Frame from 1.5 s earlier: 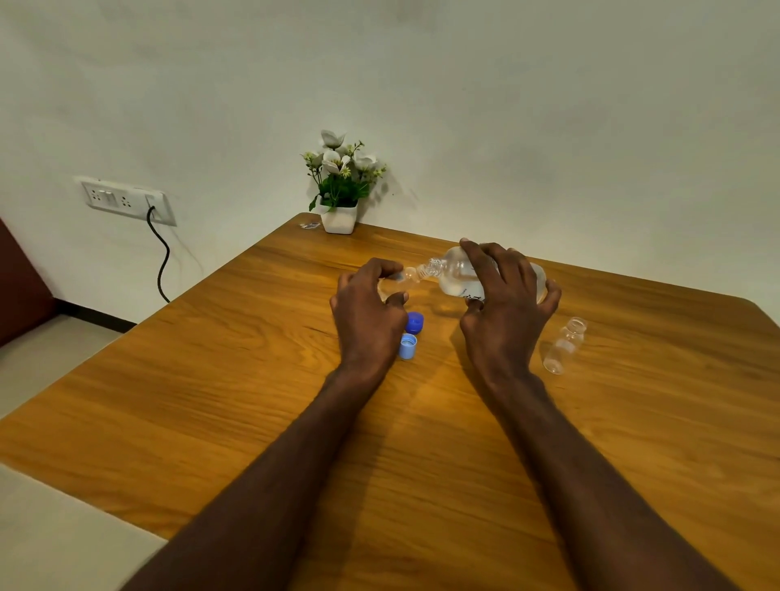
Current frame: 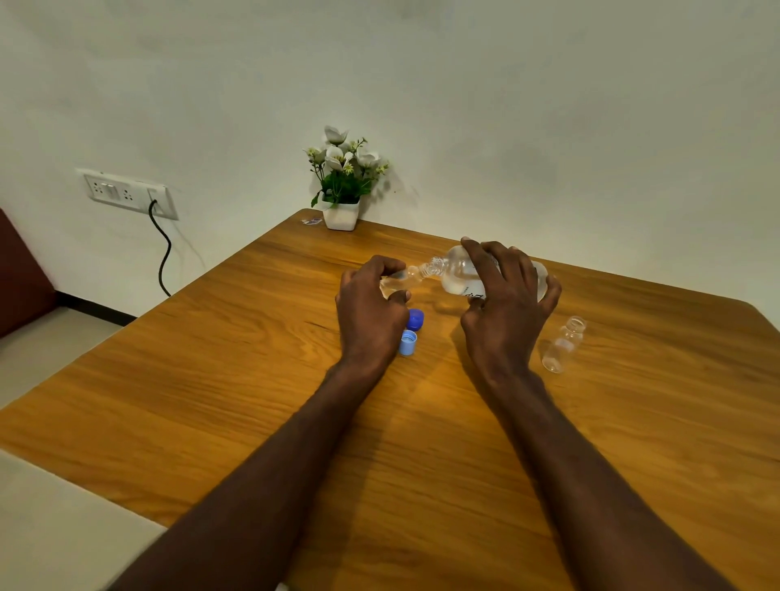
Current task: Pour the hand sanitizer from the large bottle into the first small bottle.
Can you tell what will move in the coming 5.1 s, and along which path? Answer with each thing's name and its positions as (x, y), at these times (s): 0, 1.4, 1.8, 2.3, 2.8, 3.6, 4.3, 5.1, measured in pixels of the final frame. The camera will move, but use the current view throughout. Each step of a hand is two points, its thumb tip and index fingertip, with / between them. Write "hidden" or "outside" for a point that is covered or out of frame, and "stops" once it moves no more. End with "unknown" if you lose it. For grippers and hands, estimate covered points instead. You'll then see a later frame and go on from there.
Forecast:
large clear bottle with blue label: (491, 274) (490, 275) (490, 274) (489, 274) (489, 275) (489, 275) (472, 276) (479, 285)
left hand: (406, 294)/(402, 268) (408, 294)/(402, 269) (407, 295)/(403, 270) (408, 296)/(404, 272) (407, 296)/(403, 273) (407, 296)/(401, 272) (416, 290)/(404, 270) (424, 284)/(408, 269)
right hand: (476, 307)/(476, 238) (477, 306)/(477, 239) (476, 305)/(476, 240) (475, 306)/(475, 240) (475, 306)/(475, 240) (475, 306)/(475, 241) (461, 301)/(481, 238) (458, 283)/(509, 249)

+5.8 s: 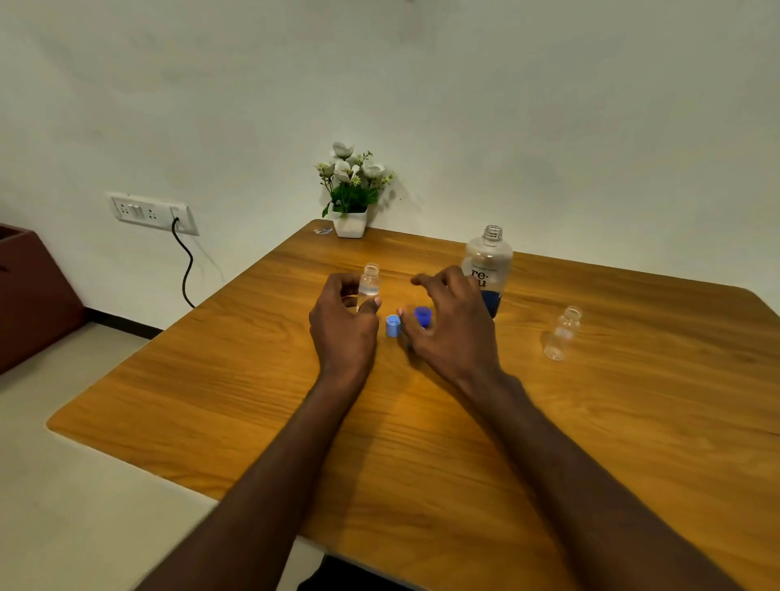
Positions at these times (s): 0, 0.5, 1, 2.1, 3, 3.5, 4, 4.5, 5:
small clear bottle: (368, 289) (366, 290) (409, 296) (410, 296) (407, 297) (410, 299) stops
light blue cap: (392, 325) (398, 308) (437, 257) (417, 272) (414, 273) (419, 276) stops
left hand: (379, 295)/(363, 277) (376, 297)/(359, 280) (415, 299)/(411, 286) (412, 300)/(412, 288) (413, 294)/(411, 282) (415, 296)/(413, 287) (417, 294)/(415, 291) (416, 298)/(414, 292) (418, 305)/(415, 295)
right hand: (400, 307)/(414, 279) (389, 313)/(398, 293) (438, 266)/(442, 243) (416, 278)/(425, 255) (416, 283)/(431, 256) (413, 284)/(428, 269) (412, 284)/(426, 269) (411, 287)/(430, 270) (413, 282)/(420, 266)

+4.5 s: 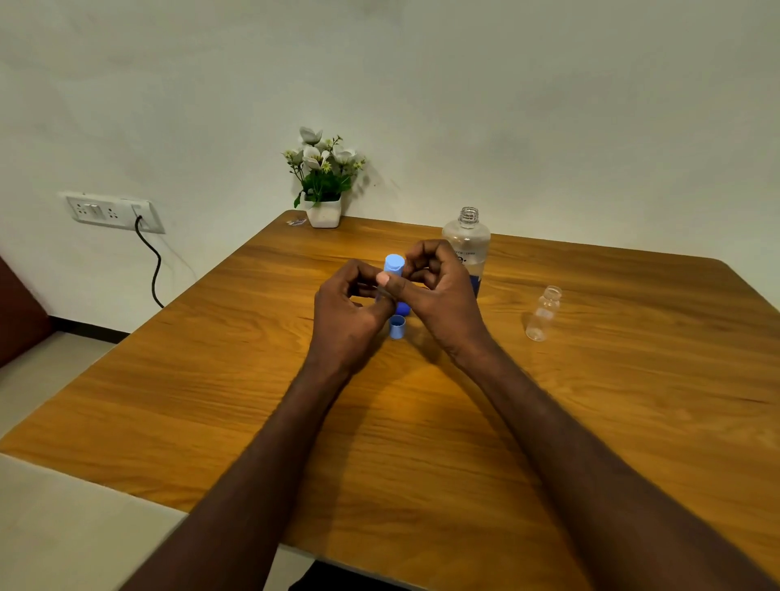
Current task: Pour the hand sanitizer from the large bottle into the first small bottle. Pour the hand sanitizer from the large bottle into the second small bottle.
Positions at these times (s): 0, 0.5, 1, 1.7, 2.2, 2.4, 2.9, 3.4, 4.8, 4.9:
large clear bottle with blue label: (467, 250) (467, 250) (467, 250) (467, 250) (467, 250) (467, 250) (467, 250) (467, 250) (506, 250) (513, 248)
small clear bottle: (388, 290) (390, 291) (392, 293) (391, 277) (597, 301) (650, 315) (633, 321) stops
small clear bottle: (544, 313) (544, 313) (544, 313) (544, 313) (544, 313) (544, 313) (544, 313) (544, 315) (443, 255) (453, 257)
light blue cap: (394, 264) (396, 264) (400, 266) (388, 250) (619, 267) (676, 286) (650, 293) stops
left hand: (394, 287)/(390, 281) (396, 294)/(392, 284) (393, 305)/(388, 289) (393, 288)/(382, 274) (454, 311)/(450, 310) (500, 331)/(505, 331) (561, 337)/(536, 278) (563, 316)/(545, 306) (463, 265)/(439, 247) (468, 263)/(454, 247)
right hand: (387, 276)/(406, 257) (389, 271)/(396, 253) (387, 272)/(390, 256) (386, 263)/(398, 236) (600, 280)/(636, 261) (655, 293)/(687, 282) (636, 302)/(666, 288) (659, 304)/(705, 276) (476, 265)/(525, 218) (487, 266)/(535, 215)

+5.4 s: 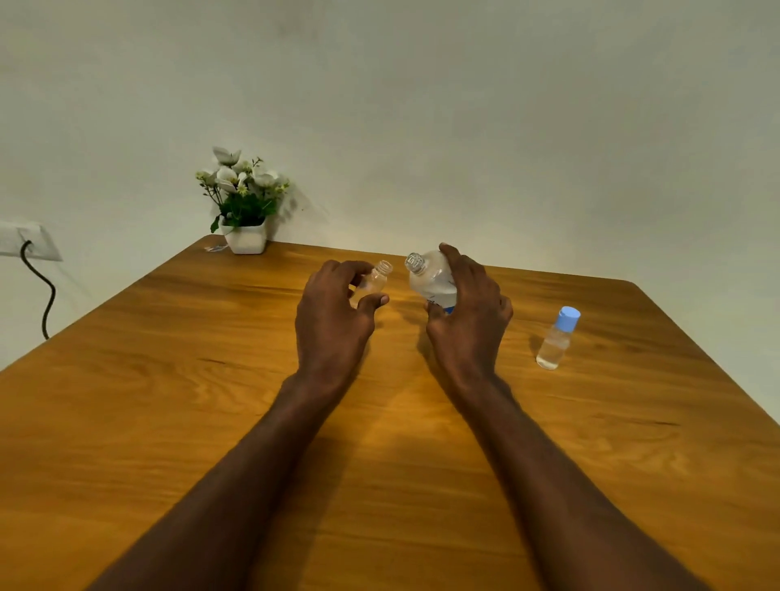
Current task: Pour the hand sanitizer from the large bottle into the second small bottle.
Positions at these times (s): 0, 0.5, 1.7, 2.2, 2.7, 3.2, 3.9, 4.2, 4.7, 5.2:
large clear bottle with blue label: (441, 280) (447, 283) (455, 282) stops
left hand: (386, 294)/(371, 266) (388, 303)/(375, 276) (383, 307)/(374, 280) stops
right hand: (429, 309)/(452, 246) (433, 314)/(439, 248) (439, 314)/(431, 250) stops

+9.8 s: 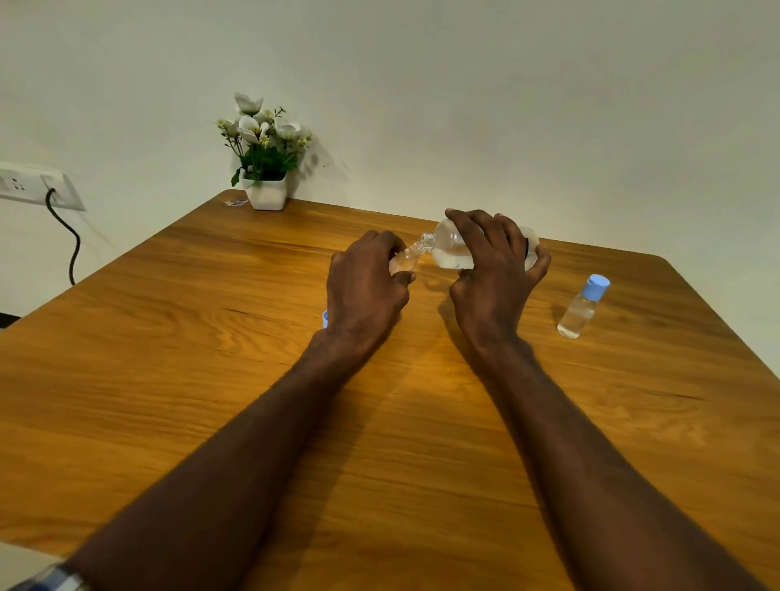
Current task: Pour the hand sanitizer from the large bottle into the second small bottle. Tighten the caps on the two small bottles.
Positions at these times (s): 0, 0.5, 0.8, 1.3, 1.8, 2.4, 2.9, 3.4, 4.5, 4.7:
large clear bottle with blue label: (483, 245) (480, 247) (460, 245) (477, 252) (485, 242) stops
small clear bottle: (403, 261) (405, 260) (406, 256) (407, 252) (376, 236) (321, 239) (375, 258) (398, 277) stops
light blue cap: (325, 319) (325, 319) (325, 319) (325, 319) (328, 319) (332, 319) (435, 233) (422, 234) (409, 243) (409, 242)
left hand: (414, 272)/(403, 249) (420, 270)/(405, 248) (425, 260)/(406, 241) (427, 258)/(407, 236) (393, 241)/(373, 224) (337, 240)/(316, 227) (387, 265)/(375, 239) (412, 282)/(404, 259) stops
right hand: (466, 278)/(459, 210) (462, 277)/(459, 209) (437, 266)/(473, 208) (453, 249)/(500, 215) (431, 253)/(427, 235) (320, 327)/(331, 302) (430, 238)/(439, 212) (422, 239)/(418, 216) (416, 244)/(429, 230) (412, 247)/(423, 227)

